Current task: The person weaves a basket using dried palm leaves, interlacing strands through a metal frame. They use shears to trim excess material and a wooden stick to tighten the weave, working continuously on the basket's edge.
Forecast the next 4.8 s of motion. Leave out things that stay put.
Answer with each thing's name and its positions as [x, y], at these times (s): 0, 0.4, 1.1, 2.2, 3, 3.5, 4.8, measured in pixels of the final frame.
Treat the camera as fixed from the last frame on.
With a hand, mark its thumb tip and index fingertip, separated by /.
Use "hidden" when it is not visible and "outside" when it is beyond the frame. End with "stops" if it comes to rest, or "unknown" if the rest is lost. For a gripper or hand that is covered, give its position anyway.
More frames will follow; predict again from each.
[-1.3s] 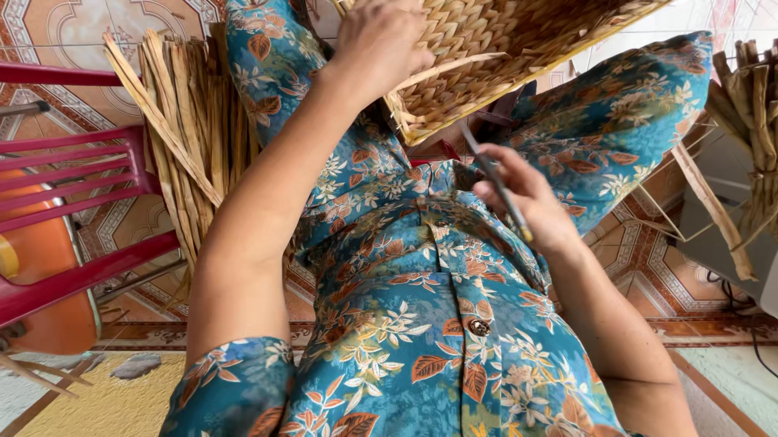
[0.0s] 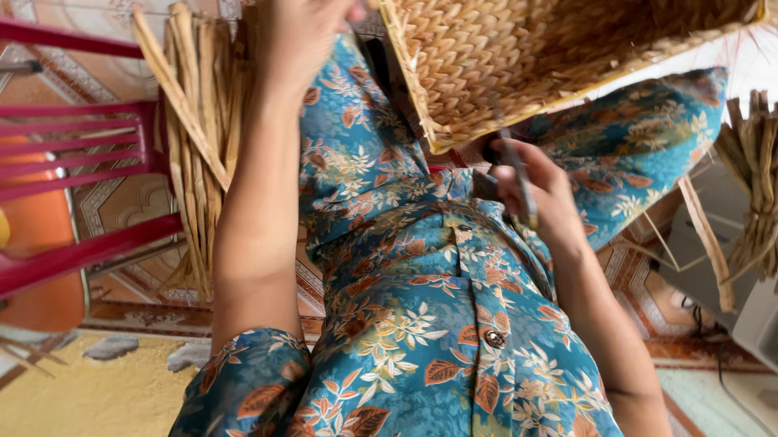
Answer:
woven basket with yellow metal frame: [535, 55] [535, 55] outside [550, 39] [603, 1] [663, 25] [581, 17]
metal shears: [511, 164] [583, 151] [759, 182] [741, 75] [755, 105] [718, 22] [667, 83]
short dried palm leaf strip: hidden [98, 168] hidden [5, 63] stops
left hand: outside/[320, 1] [120, 120]/[129, 107] [500, 117]/[524, 67] [450, 52]/[446, 3] outside [627, 143]/[667, 89] [479, 165]/[487, 144]
right hand: [499, 170]/[499, 147] [582, 163]/[568, 145] [725, 192]/[732, 173] [701, 90]/[731, 74] [719, 112]/[744, 102] [654, 82]/[733, 23] [684, 110]/[679, 86]

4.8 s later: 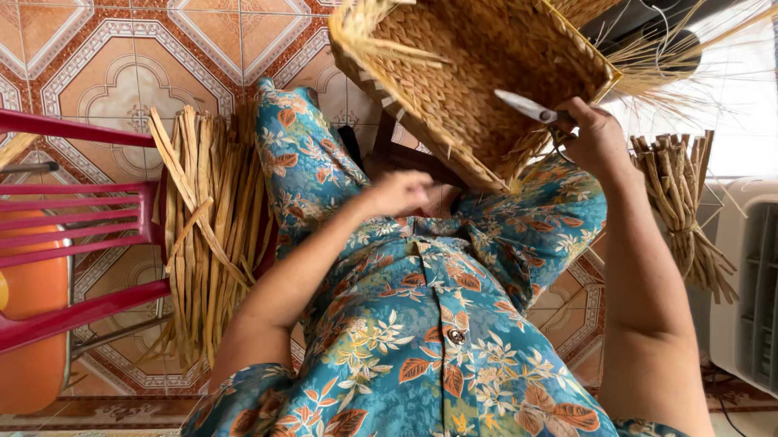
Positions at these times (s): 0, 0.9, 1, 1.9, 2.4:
woven basket with yellow metal frame: [474, 79] [477, 85] [469, 71] [485, 20] [485, 20]
metal shears: [550, 118] [573, 138] [580, 130] [628, 139] [572, 173]
dark wooden stool: [407, 146] [429, 160] [437, 155] [469, 109] [469, 109]
left hand: [422, 201]/[427, 184] [442, 157]/[447, 165] [448, 153]/[456, 158] [363, 111]/[370, 94] [355, 126]/[358, 116]
right hand: [569, 136]/[558, 119] [557, 156]/[570, 141] [559, 147]/[574, 136] [610, 124]/[625, 121] [569, 193]/[584, 174]

